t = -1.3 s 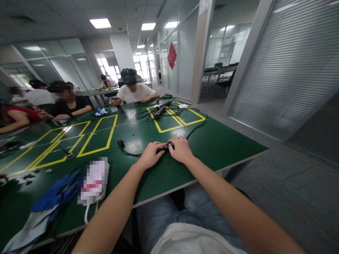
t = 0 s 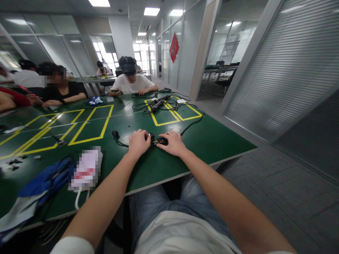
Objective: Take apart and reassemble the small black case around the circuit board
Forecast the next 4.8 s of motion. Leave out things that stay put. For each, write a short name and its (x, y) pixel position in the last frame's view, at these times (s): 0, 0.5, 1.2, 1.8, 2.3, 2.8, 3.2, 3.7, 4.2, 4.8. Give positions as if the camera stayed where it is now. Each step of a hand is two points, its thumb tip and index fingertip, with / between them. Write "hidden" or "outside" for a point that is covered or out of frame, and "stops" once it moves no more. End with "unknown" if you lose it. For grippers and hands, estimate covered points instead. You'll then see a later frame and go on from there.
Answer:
left hand: (149, 136)/(148, 139) (156, 139)/(151, 141) (153, 137)/(148, 141) (150, 135)/(148, 141) (149, 137)/(148, 143) (147, 138)/(146, 145) (146, 141)/(148, 142) (147, 142)/(151, 141) stops
right hand: (156, 145)/(158, 137) (156, 144)/(158, 139) (161, 139)/(161, 137) (166, 135)/(165, 138) (164, 136)/(165, 139) (164, 136)/(164, 140) (166, 137)/(164, 140) (165, 137)/(163, 139) stops

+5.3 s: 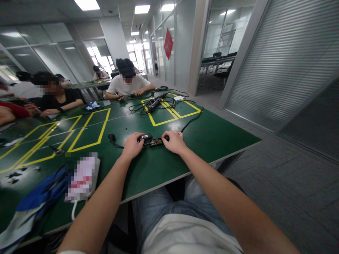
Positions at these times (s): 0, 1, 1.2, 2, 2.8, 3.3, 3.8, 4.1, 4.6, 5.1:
black case cover with white label: (146, 137) (148, 136) (148, 136) (147, 135) (157, 140) (157, 142) (157, 141) (155, 139) (147, 138) (149, 138)
left hand: (143, 139)/(145, 135) (146, 146)/(150, 144) (146, 146)/(150, 145) (146, 139)/(147, 133) (154, 145)/(156, 138) (155, 146)/(156, 140) (155, 146)/(156, 140) (154, 142)/(154, 136) (145, 140)/(145, 134) (149, 144)/(151, 144)
right hand: (163, 138)/(161, 141) (167, 140)/(161, 142) (167, 140)/(161, 141) (168, 144)/(161, 136) (161, 139)/(159, 138) (162, 140)/(159, 139) (163, 140)/(160, 138) (163, 140)/(161, 136) (178, 124)/(175, 123) (179, 126)/(172, 124)

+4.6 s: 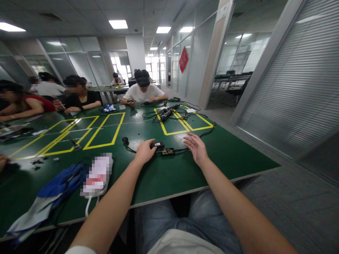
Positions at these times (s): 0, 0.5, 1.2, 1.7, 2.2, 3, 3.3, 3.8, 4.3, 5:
left hand: (155, 147)/(155, 140) (159, 151)/(160, 151) (165, 156)/(165, 150) (165, 155)/(167, 148) (163, 154)/(166, 147) (164, 152)/(167, 146) (165, 152)/(168, 147) (164, 152)/(166, 148) stops
right hand: (191, 136)/(187, 134) (192, 138)/(185, 135) (188, 139)/(186, 137) (170, 154)/(168, 146) (167, 154)/(166, 149) (167, 154)/(168, 143) (167, 154)/(167, 145) (168, 155)/(168, 145) (171, 158)/(167, 145) (172, 158)/(167, 147)

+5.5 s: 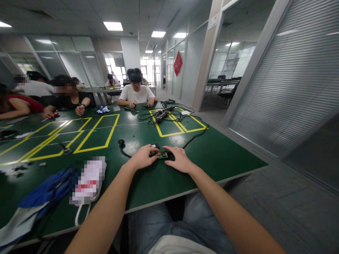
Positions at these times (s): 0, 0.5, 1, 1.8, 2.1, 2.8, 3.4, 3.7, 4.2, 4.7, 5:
black case cover with white label: (156, 146) (156, 146) (156, 146) (156, 147) (154, 147) (161, 150) stops
left hand: (157, 156)/(160, 151) (152, 155)/(154, 155) (154, 157)/(155, 157) (152, 151)/(154, 152) (151, 149)/(153, 143) (158, 153)/(161, 148) (159, 156)/(161, 150) (158, 156)/(160, 150) (159, 156)/(160, 150) (160, 157)/(163, 151) (161, 156)/(164, 150)
right hand: (166, 161)/(162, 147) (172, 154)/(169, 153) (172, 154)/(166, 153) (172, 154)/(167, 154) (170, 155)/(165, 155) (176, 154)/(166, 147) (173, 155)/(164, 150) (171, 156)/(164, 151) (170, 156)/(165, 152) (164, 158)/(164, 141) (164, 158)/(165, 141)

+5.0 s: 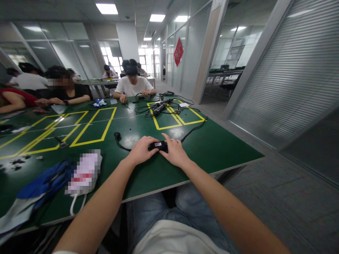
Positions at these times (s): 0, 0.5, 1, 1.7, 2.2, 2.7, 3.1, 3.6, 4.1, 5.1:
black case cover with white label: (158, 145) (147, 140) stops
left hand: (157, 149)/(160, 143) (146, 142)/(145, 138) (156, 147)/(150, 150) (156, 141)/(150, 144) (155, 142)/(151, 145) (157, 148)/(154, 143) (157, 147)/(154, 143) (155, 149)/(154, 147) (155, 150)/(154, 148) (146, 152)/(151, 151)
right hand: (160, 151)/(161, 134) (159, 148)/(160, 143) (157, 149)/(158, 145) (158, 150)/(159, 144) (158, 150)/(159, 144) (159, 150)/(159, 145) (160, 150)/(160, 144) (160, 152)/(158, 145) (161, 152)/(158, 143) (162, 151)/(162, 146)

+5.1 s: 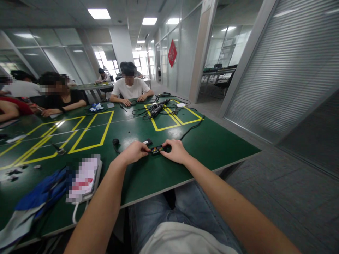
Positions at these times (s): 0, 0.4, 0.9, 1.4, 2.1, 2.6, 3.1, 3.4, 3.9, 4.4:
black case cover with white label: (148, 143) (148, 143) (148, 143) (148, 143) (147, 145) (150, 140) (158, 147) stops
left hand: (146, 154)/(151, 152) (146, 149)/(150, 150) (149, 150)/(150, 152) (148, 153)/(151, 152) (150, 147)/(152, 146) (149, 143)/(150, 137) (157, 152)/(160, 145) (157, 153)/(160, 145) (158, 153)/(160, 146) (157, 149)/(160, 144)
right hand: (162, 152)/(162, 147) (166, 149)/(161, 148) (167, 149)/(162, 144) (169, 149)/(165, 149) (168, 149)/(163, 148) (169, 150)/(162, 143) (168, 146)/(162, 144) (163, 145)/(161, 144) (163, 145)/(161, 145) (168, 142)/(164, 148)

